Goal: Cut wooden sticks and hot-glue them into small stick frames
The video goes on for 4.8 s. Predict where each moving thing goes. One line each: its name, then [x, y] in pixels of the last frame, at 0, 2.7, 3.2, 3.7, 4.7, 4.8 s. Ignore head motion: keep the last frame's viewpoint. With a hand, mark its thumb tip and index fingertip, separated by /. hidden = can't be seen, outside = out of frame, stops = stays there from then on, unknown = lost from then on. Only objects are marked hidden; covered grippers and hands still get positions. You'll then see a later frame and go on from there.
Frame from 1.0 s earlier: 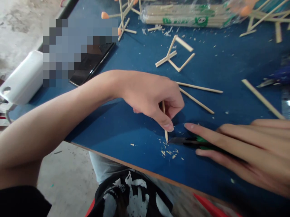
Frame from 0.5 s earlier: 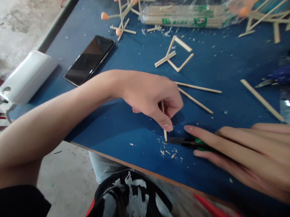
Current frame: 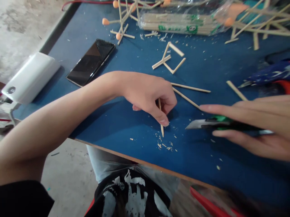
sharpened wooden stick: [161, 118] [133, 145] [132, 148] hidden [205, 30] [211, 37]
left hand: [165, 123]/[157, 117] [118, 140]/[135, 146] [120, 143]/[134, 148] unknown

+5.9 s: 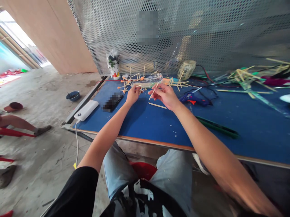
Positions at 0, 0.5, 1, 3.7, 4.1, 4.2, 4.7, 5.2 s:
sharpened wooden stick: [153, 92] [152, 91] [150, 93] [148, 116] stops
small wooden stick frame: [139, 89] [141, 88] [144, 89] [140, 87] [138, 85] [140, 85] [144, 86] [145, 90]
blue hot glue gun: [194, 98] [194, 98] [194, 98] [196, 91] [201, 71] [194, 75] [179, 85] [174, 88]
left hand: [140, 89]/[142, 88] [144, 87]/[144, 88] [147, 90]/[148, 89] [145, 87]/[144, 88] [139, 85]/[140, 85] [140, 86]/[141, 85] [146, 86]/[145, 86] [150, 88]/[150, 91]
right hand: [152, 88]/[152, 90] [150, 92]/[149, 93] [148, 92]/[147, 94] [192, 96]/[196, 98] [186, 77]/[188, 82] [181, 80]/[183, 85] [168, 90]/[172, 93] [165, 95]/[167, 91]

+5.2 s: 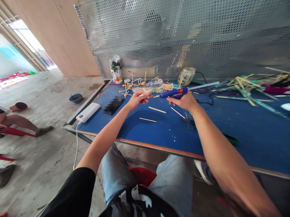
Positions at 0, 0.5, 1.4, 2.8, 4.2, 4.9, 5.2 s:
left hand: [150, 93]/[151, 95] [151, 92]/[151, 96] [153, 95]/[151, 97] [154, 97]/[151, 99] [145, 100]/[143, 99] [147, 94]/[146, 97] [148, 93]/[147, 96]
right hand: [165, 99]/[166, 96] [165, 100]/[170, 99] [165, 99]/[166, 94] [165, 99]/[166, 96] [165, 96]/[168, 97] [165, 95]/[165, 90] unknown

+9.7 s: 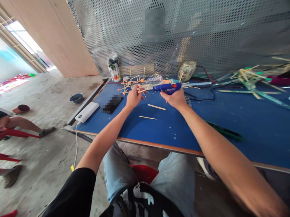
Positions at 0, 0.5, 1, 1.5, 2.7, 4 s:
right hand: [159, 93]/[161, 87] [159, 93]/[161, 87] [161, 94]/[162, 89] [161, 94]/[161, 88] [164, 90]/[166, 83] [164, 92]/[163, 85]

